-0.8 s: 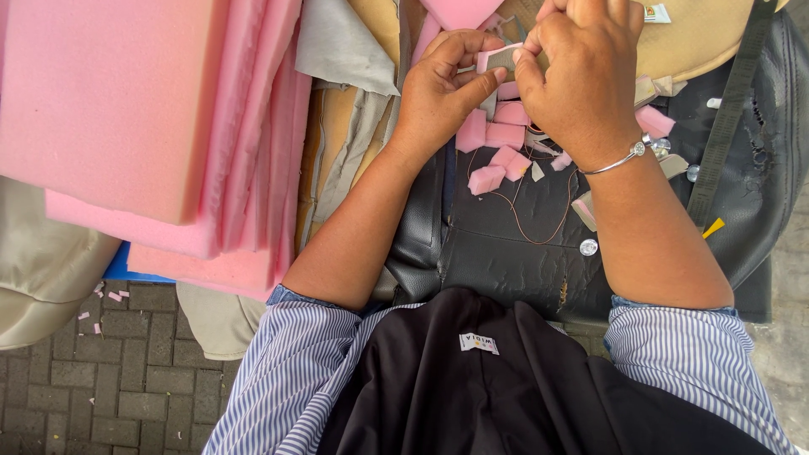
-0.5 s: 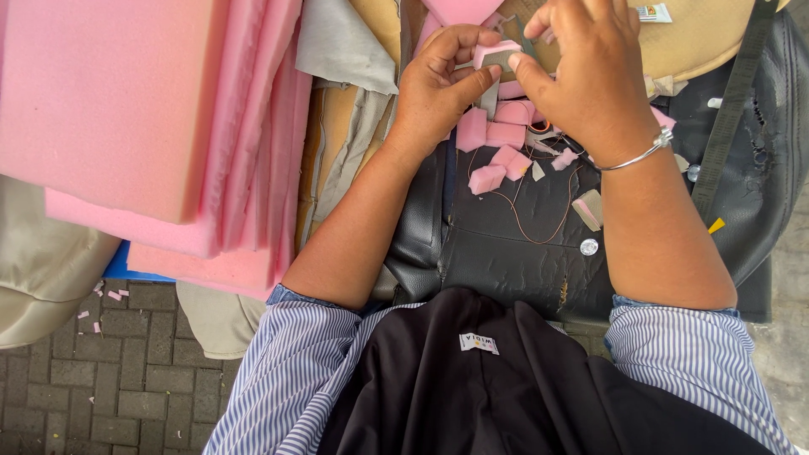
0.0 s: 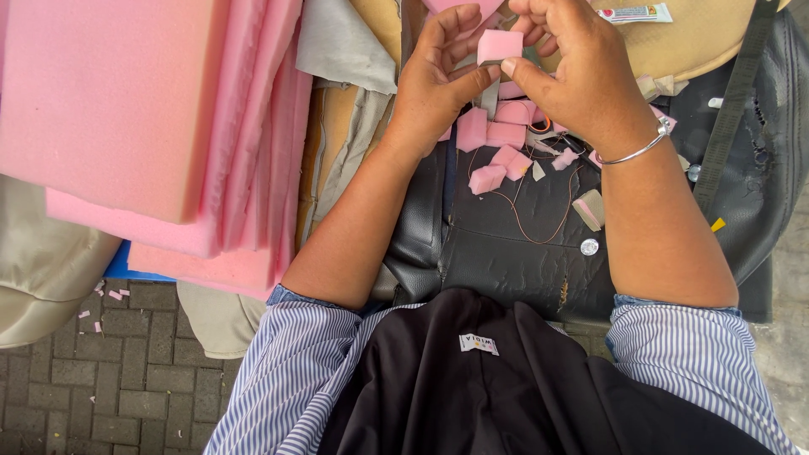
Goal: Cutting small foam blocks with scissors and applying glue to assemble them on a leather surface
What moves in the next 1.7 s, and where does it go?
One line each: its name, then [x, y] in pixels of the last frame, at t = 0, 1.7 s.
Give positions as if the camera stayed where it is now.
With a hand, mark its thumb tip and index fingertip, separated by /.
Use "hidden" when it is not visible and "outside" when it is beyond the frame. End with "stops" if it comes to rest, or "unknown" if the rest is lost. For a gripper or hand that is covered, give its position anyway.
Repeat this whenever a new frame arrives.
left hand: [497, 72]/[475, 15] [449, 30]/[446, 29]
right hand: [509, 65]/[512, 8] [499, 75]/[503, 50]

